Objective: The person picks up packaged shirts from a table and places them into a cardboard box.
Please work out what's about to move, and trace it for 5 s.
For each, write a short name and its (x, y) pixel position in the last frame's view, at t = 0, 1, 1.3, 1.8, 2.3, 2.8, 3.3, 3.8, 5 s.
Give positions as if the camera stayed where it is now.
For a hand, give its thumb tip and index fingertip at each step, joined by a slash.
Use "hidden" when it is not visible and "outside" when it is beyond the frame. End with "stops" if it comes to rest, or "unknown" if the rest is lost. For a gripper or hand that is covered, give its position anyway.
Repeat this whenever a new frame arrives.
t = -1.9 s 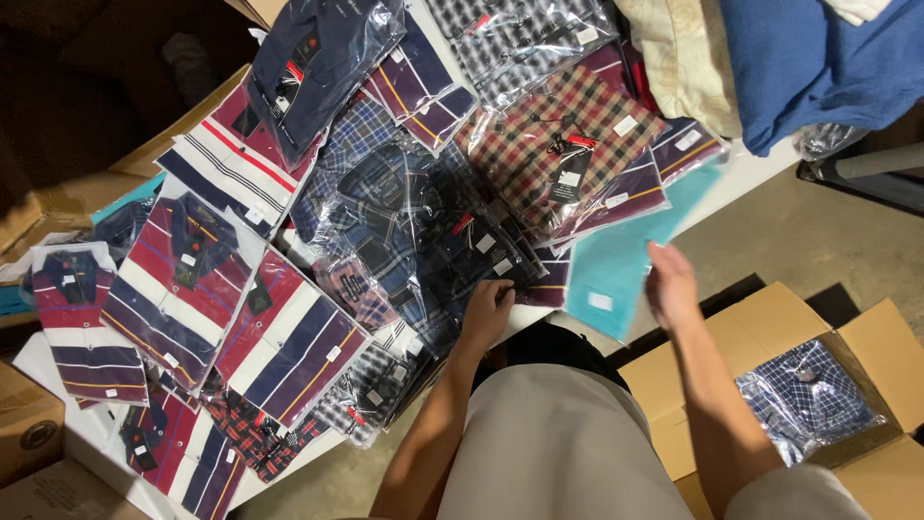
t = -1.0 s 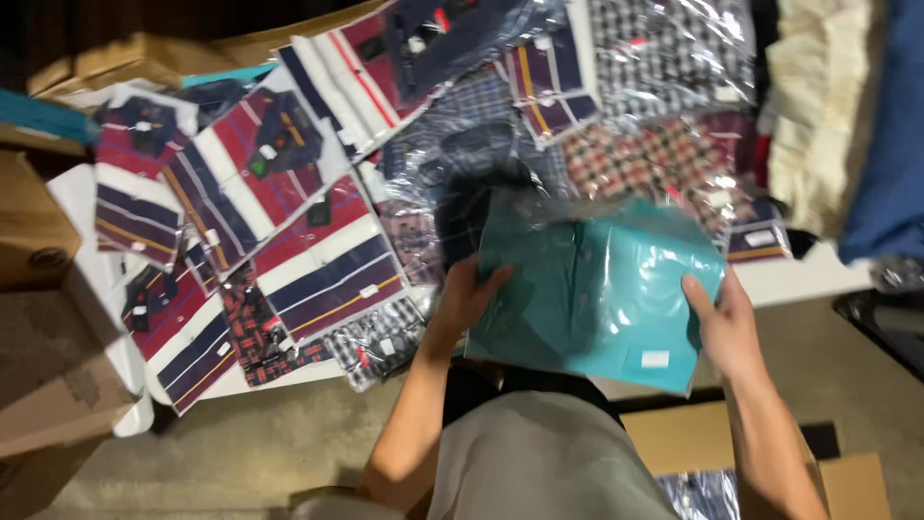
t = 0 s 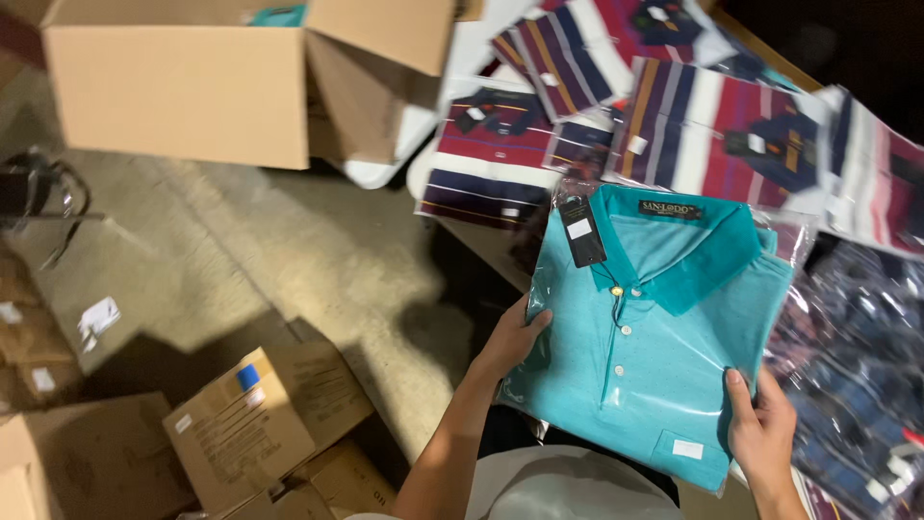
teal polo shirt in plastic bag: (653, 325) (311, 39) (240, 20) outside (269, 33) (303, 78) (273, 56) (282, 30) (282, 30)
left hand: (549, 309)/(549, 288) (201, 87)/(213, 78) (147, 60)/(156, 50) outside (227, 39)/(232, 35) (276, 99)/(279, 80) (257, 37)/(265, 35) outside unknown
right hand: (734, 374)/(729, 370) (410, 62)/(429, 67) (312, 23)/(331, 29) outside (295, 15)/(315, 17) (327, 68)/(342, 83) (305, 61)/(338, 76) outside (446, 405)/(448, 407)

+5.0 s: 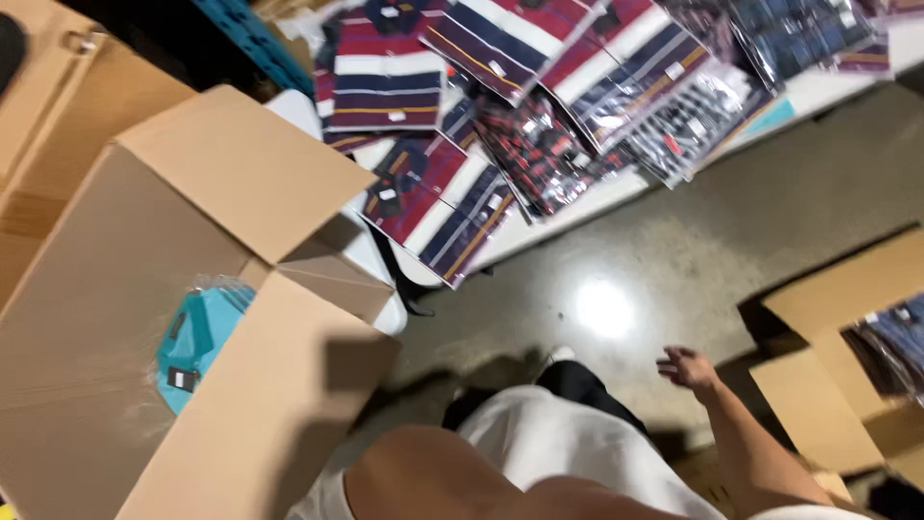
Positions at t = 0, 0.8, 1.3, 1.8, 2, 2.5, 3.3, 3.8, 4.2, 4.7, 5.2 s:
red, white and navy striped polo in plastic bag: (513, 26) (513, 26) (537, 23) (552, 9) (576, 7) (794, 112) outside outside outside outside outside
right hand: (665, 346)/(663, 349) (616, 160)/(612, 164) (585, 52)/(591, 62) outside/(589, 3) outside (922, 111)/(917, 113) outside outside outside outside outside

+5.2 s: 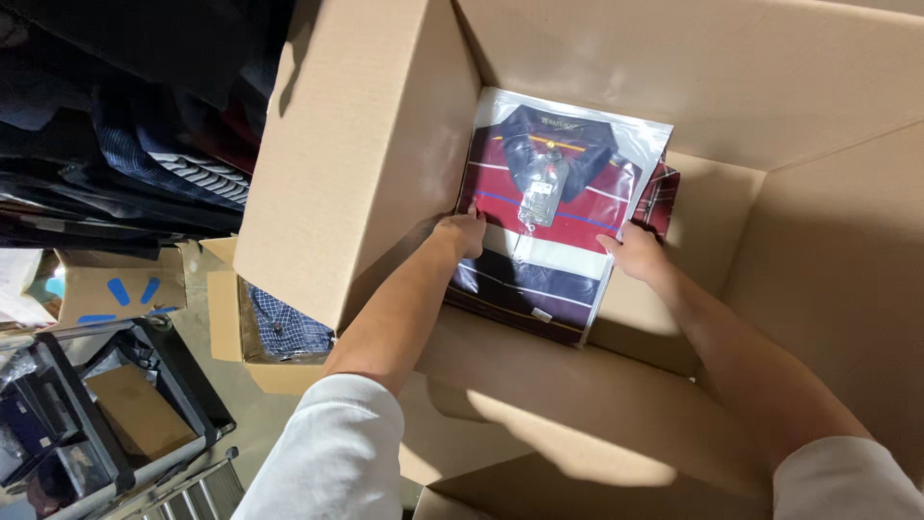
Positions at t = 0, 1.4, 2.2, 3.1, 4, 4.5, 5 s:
left hand: (467, 244)/(480, 219) outside outside outside outside outside outside
right hand: (598, 238)/(616, 243) outside outside outside outside outside outside

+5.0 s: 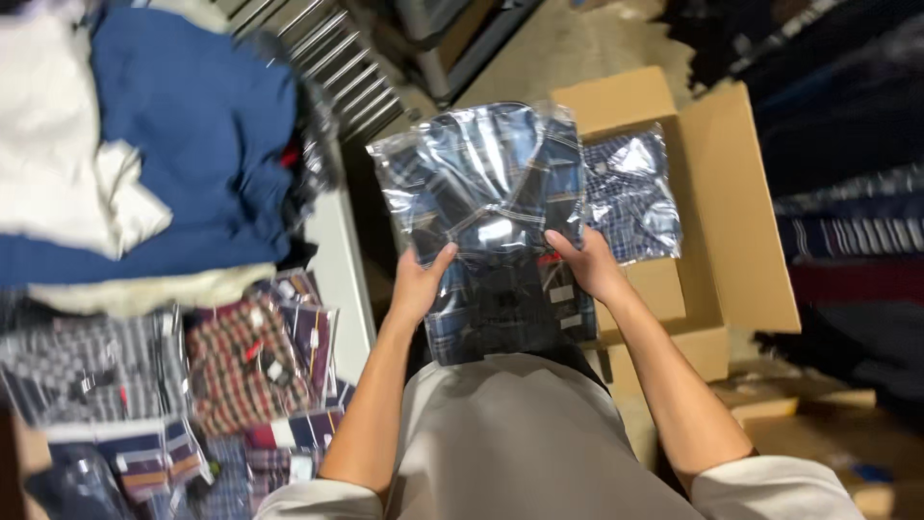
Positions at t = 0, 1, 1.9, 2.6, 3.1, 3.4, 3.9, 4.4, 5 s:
dark blue plaid shirt in plastic bag: (494, 234) (607, 223) (624, 174) (604, 177) (631, 164) stops
left hand: (447, 250)/(439, 243) (590, 185)/(579, 174) (609, 147)/(615, 144) (593, 150)/(601, 142) (581, 159)/(582, 165) (585, 175)/(581, 184) (594, 196)/(592, 205) (552, 278)/(549, 283) (460, 352)/(454, 354)
right hand: (551, 235)/(554, 241) (635, 250)/(623, 256) (631, 207)/(630, 207) (604, 204)/(601, 212) (567, 250)/(573, 247) (573, 252)/(565, 254) (543, 280)/(542, 276) (430, 348)/(439, 344) (337, 342)/(345, 343)

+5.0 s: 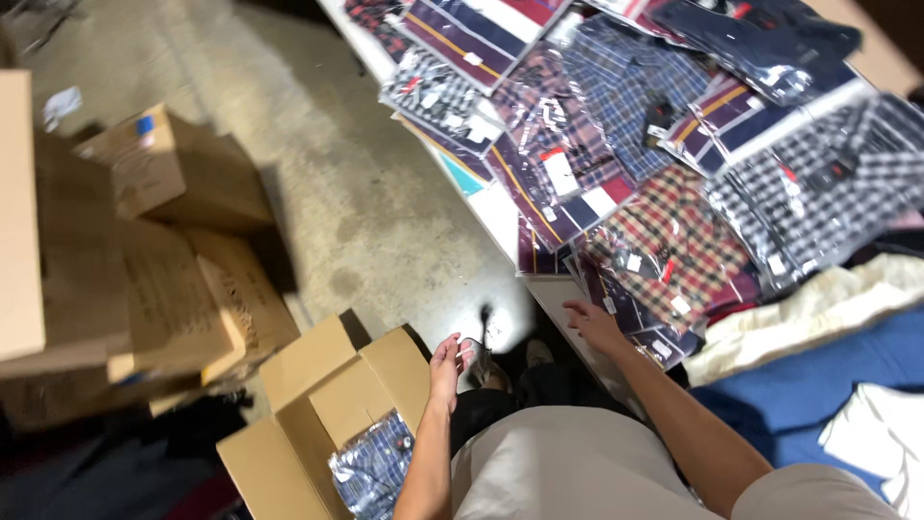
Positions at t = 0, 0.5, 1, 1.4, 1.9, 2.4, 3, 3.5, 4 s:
red, white and navy striped polo in plastic bag: (556, 207) (556, 207) (544, 188) (531, 196) (510, 271) (465, 268) (423, 263) (307, 216) (244, 169)
left hand: (454, 343)/(460, 335) (450, 331)/(455, 326) (445, 341)/(446, 335) (459, 309)/(465, 304) (443, 288)/(464, 293) (412, 286)/(407, 276) (369, 299)/(372, 301) (258, 247)/(269, 261) (206, 214)/(219, 220)
right hand: (569, 311)/(563, 306) (564, 263)/(568, 262) (575, 202)/(575, 211) (584, 195)/(589, 199) (591, 343)/(581, 314) (551, 272)/(545, 264) (494, 228)/(492, 231) (388, 178)/(397, 190) (316, 125)/(330, 133)

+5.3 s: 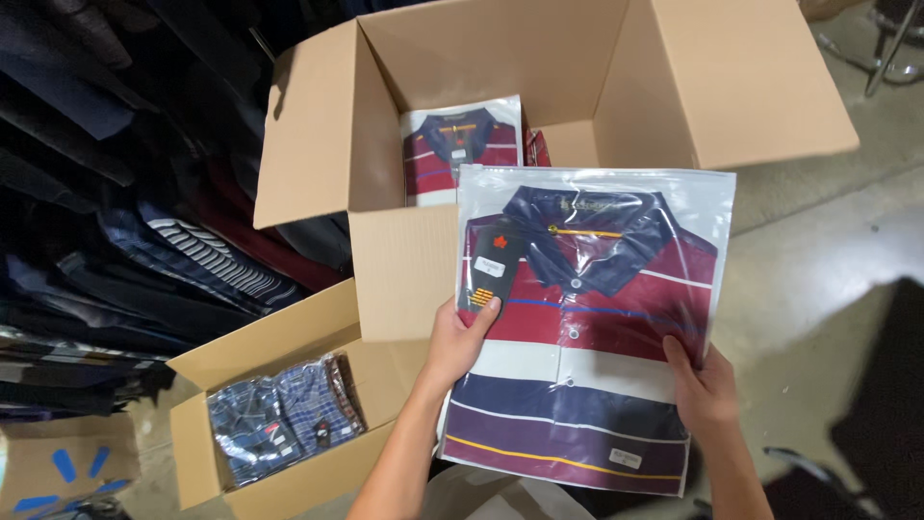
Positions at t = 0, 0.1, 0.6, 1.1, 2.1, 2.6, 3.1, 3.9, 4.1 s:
red, white and navy striped polo in plastic bag: (580, 329) (559, 291) (475, 101) (469, 137) (470, 164) (469, 163) (469, 163) hidden hidden
left hand: (495, 298)/(498, 289) (474, 264)/(475, 255) (412, 64)/(375, 34) (433, 120)/(422, 87) (449, 141)/(448, 142) (552, 136)/(542, 141) (839, 266)/(869, 269) outside outside
right hand: (672, 339)/(665, 339) (649, 297)/(644, 296) (543, 74)/(561, 57) (513, 123)/(529, 110) (524, 157)/(527, 164) (645, 132)/(653, 114) (812, 423)/(854, 420) outside outside

